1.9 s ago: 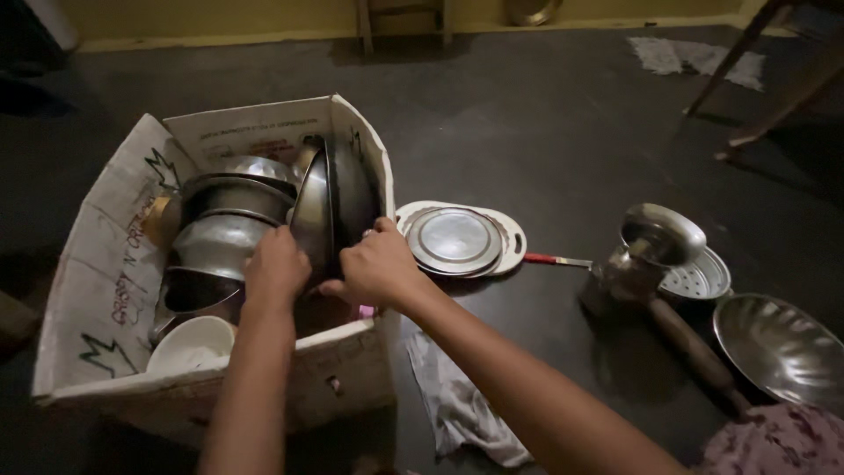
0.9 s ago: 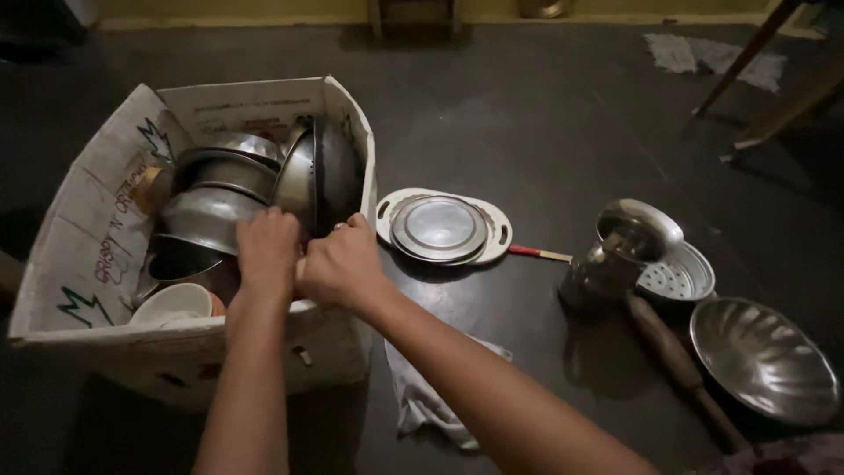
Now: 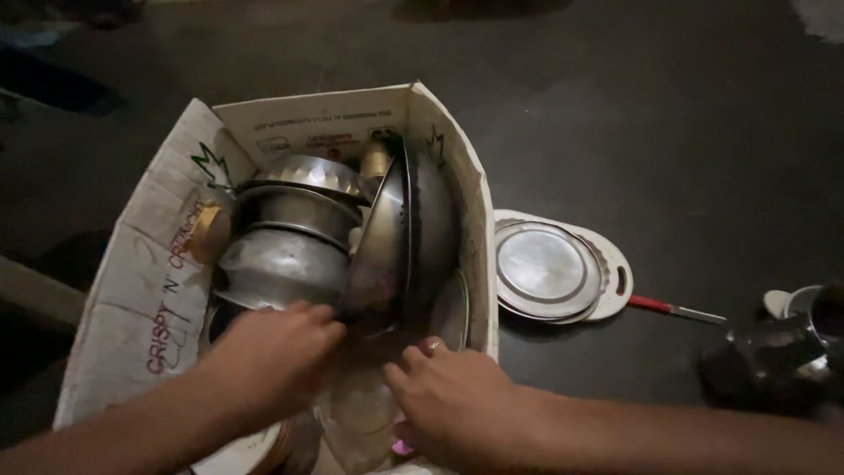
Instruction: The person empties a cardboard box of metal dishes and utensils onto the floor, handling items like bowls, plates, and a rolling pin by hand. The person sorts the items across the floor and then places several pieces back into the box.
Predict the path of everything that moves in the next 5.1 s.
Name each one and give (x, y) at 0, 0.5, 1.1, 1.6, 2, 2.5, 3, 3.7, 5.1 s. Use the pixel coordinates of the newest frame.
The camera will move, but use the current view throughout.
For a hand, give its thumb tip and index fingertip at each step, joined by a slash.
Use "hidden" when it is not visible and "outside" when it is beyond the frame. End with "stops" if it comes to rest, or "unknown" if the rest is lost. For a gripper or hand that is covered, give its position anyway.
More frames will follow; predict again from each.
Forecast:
small plastic tea strainer: (357, 239) (357, 239) (357, 239) (357, 239) (357, 239) (358, 244) (328, 206) (558, 163) (611, 344)
steel colander: (378, 244) (378, 244) (378, 244) (378, 244) (378, 244) (379, 231) (378, 236) (373, 192) (388, 228)
rimmed aluminium pot: (283, 270) (283, 270) (253, 274) stops
left hand: (304, 380)/(321, 347) (266, 242)/(270, 203) (303, 278)/(310, 249) (211, 288)/(234, 253) (178, 208)/(190, 186) (365, 233)/(355, 210) (345, 201)/(340, 206) (374, 263)/(400, 216) (380, 251)/(359, 204)
right hand: (403, 428)/(403, 384) (392, 431)/(382, 375) (393, 375)/(397, 354) (391, 390)/(394, 337) (364, 324)/(349, 276) (363, 311)/(315, 261) (345, 292)/(325, 266) (570, 191)/(563, 187) (377, 223)/(393, 202)

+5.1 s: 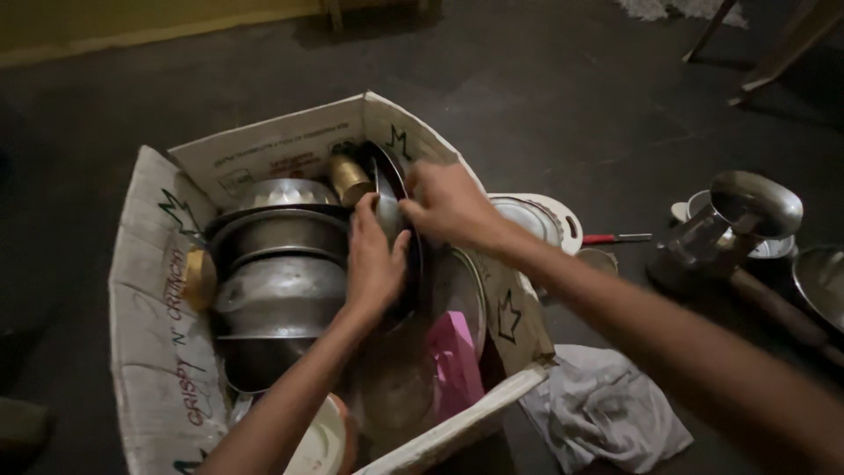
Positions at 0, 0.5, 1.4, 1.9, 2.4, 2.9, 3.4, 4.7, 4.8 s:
steel colander: (389, 218) (356, 225) (307, 115) (321, 124) (409, 20) (616, 38) (613, 72) (618, 156) (621, 155)
left hand: (403, 232)/(375, 193) (302, 193)/(305, 211) (198, 164)/(221, 155) (194, 160)/(222, 160) (252, 5)/(287, 6) (640, 106)/(576, 81) (598, 151)/(603, 143) (507, 168)/(506, 171) (505, 172)/(506, 172)
right hand: (400, 204)/(406, 184) (390, 190)/(394, 174) (424, 138)/(391, 154) (439, 99)/(428, 124) (607, 12)/(514, 14) (749, 84)/(651, 82) (752, 106)/(645, 131) (610, 214)/(594, 199) (611, 210)/(591, 192)

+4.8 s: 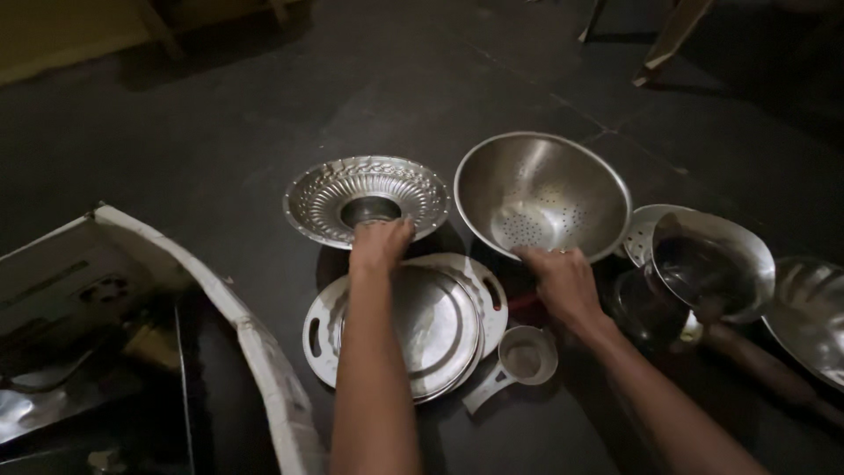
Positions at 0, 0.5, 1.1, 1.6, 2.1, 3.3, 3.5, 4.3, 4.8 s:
embossed steel dish: (368, 202) (376, 218) (369, 221) stops
rimmed aluminium pot: hidden hidden hidden hidden outside hidden hidden outside (645, 318)
small round steel pot: hidden hidden hidden hidden hidden outside outside hidden (418, 275)
left hand: (399, 232)/(403, 228) (425, 246)/(422, 235) (400, 320)/(409, 292) outside outside outside outside unknown
right hand: (546, 268)/(514, 248) (541, 274)/(524, 243) (419, 372)/(404, 316) outside outside outside outside outside (688, 251)/(680, 267)

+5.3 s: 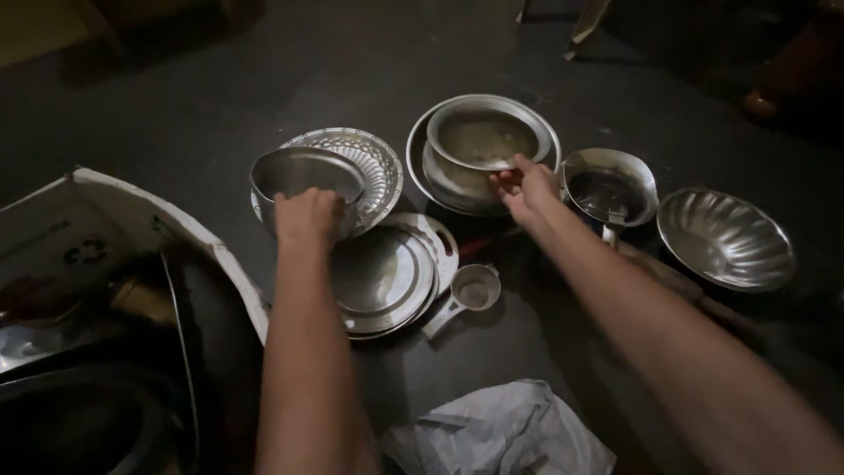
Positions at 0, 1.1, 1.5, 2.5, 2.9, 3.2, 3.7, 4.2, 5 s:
small round steel pot: (307, 189) (329, 233) (303, 249) (304, 199) (322, 161) (331, 167) (318, 168) (321, 175) (321, 175)
left hand: (337, 211)/(339, 212) (291, 246)/(284, 233) (172, 347)/(174, 312) (271, 228)/(271, 225) (281, 241)/(289, 235) (285, 241)/(291, 237) (278, 232)/(292, 229) (164, 318)/(189, 294) outside
right hand: (515, 160)/(513, 164) (411, 226)/(407, 216) (335, 281)/(333, 268) (326, 256)/(328, 254) (320, 207)/(327, 203) (321, 210)/(329, 204) (341, 214)/(320, 178) (160, 265)/(106, 233) (182, 441)/(150, 437)

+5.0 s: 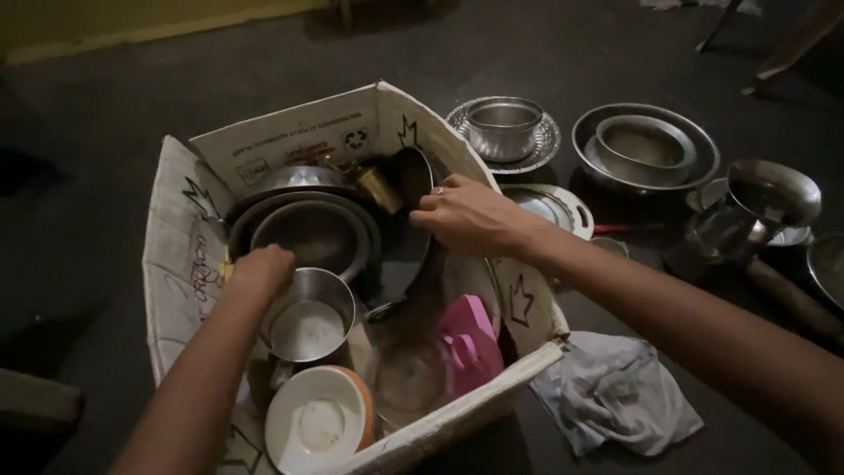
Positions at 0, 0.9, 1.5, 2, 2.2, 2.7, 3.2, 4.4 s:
steel mug with handle: (307, 317) (774, 172) (805, 318) (781, 280) (794, 273) (828, 275) stops
white plastic bowl: (315, 421) (315, 421) (315, 421) (315, 421) (315, 421) (315, 421) (315, 421) (420, 280)
orange bowl with white inside: (364, 409) (364, 409) (364, 409) (364, 409) (364, 409) (364, 409) (364, 409) (390, 327)
left hand: (280, 273)/(281, 270) (721, 106)/(626, 157) (657, 321)/(627, 301) (610, 306)/(606, 284) (606, 306)/(603, 284) (605, 240)/(601, 216) (356, 325)/(343, 295) (414, 224)/(416, 264)
right hand: (443, 234)/(427, 226) (760, 187)/(705, 142) outside/(843, 317) (786, 301)/(780, 289) (786, 282)/(785, 283) outside (498, 277)/(460, 245) (451, 272)/(454, 255)

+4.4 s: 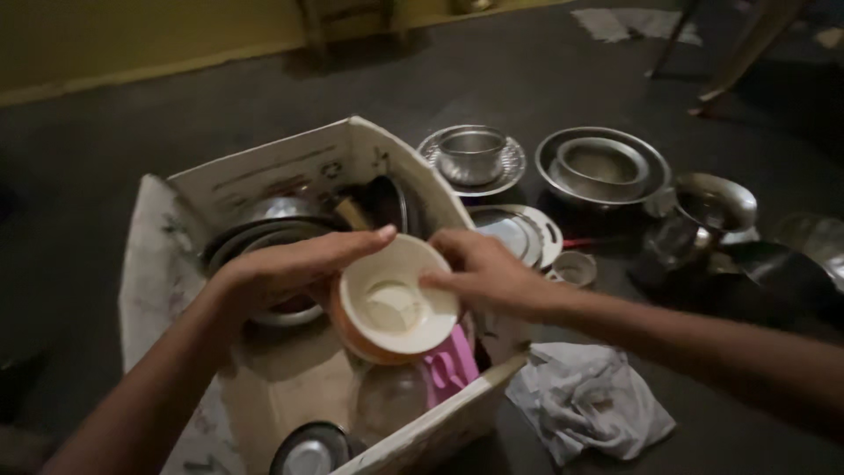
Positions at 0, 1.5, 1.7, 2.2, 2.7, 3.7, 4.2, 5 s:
white plastic bowl: (398, 293) (594, 267) stops
orange bowl with white inside: (369, 338) (548, 305) (556, 312) stops
clear plastic lid: (392, 402) (392, 402) (392, 402) (392, 402) (392, 402) (394, 403) (389, 250) (565, 286)
left hand: (388, 238)/(394, 277) (529, 291)/(514, 286) (536, 274)/(523, 269) (583, 211)/(581, 194) (316, 358)/(309, 354) (393, 384)/(378, 378) (432, 313)/(435, 279) (441, 319)/(436, 303)
right hand: (424, 283)/(429, 268) (602, 299)/(598, 309) (607, 304)/(612, 320) (538, 235)/(539, 219) (470, 260)/(455, 239) (479, 272)/(461, 258) (483, 282)/(447, 242) (588, 299)/(588, 291)

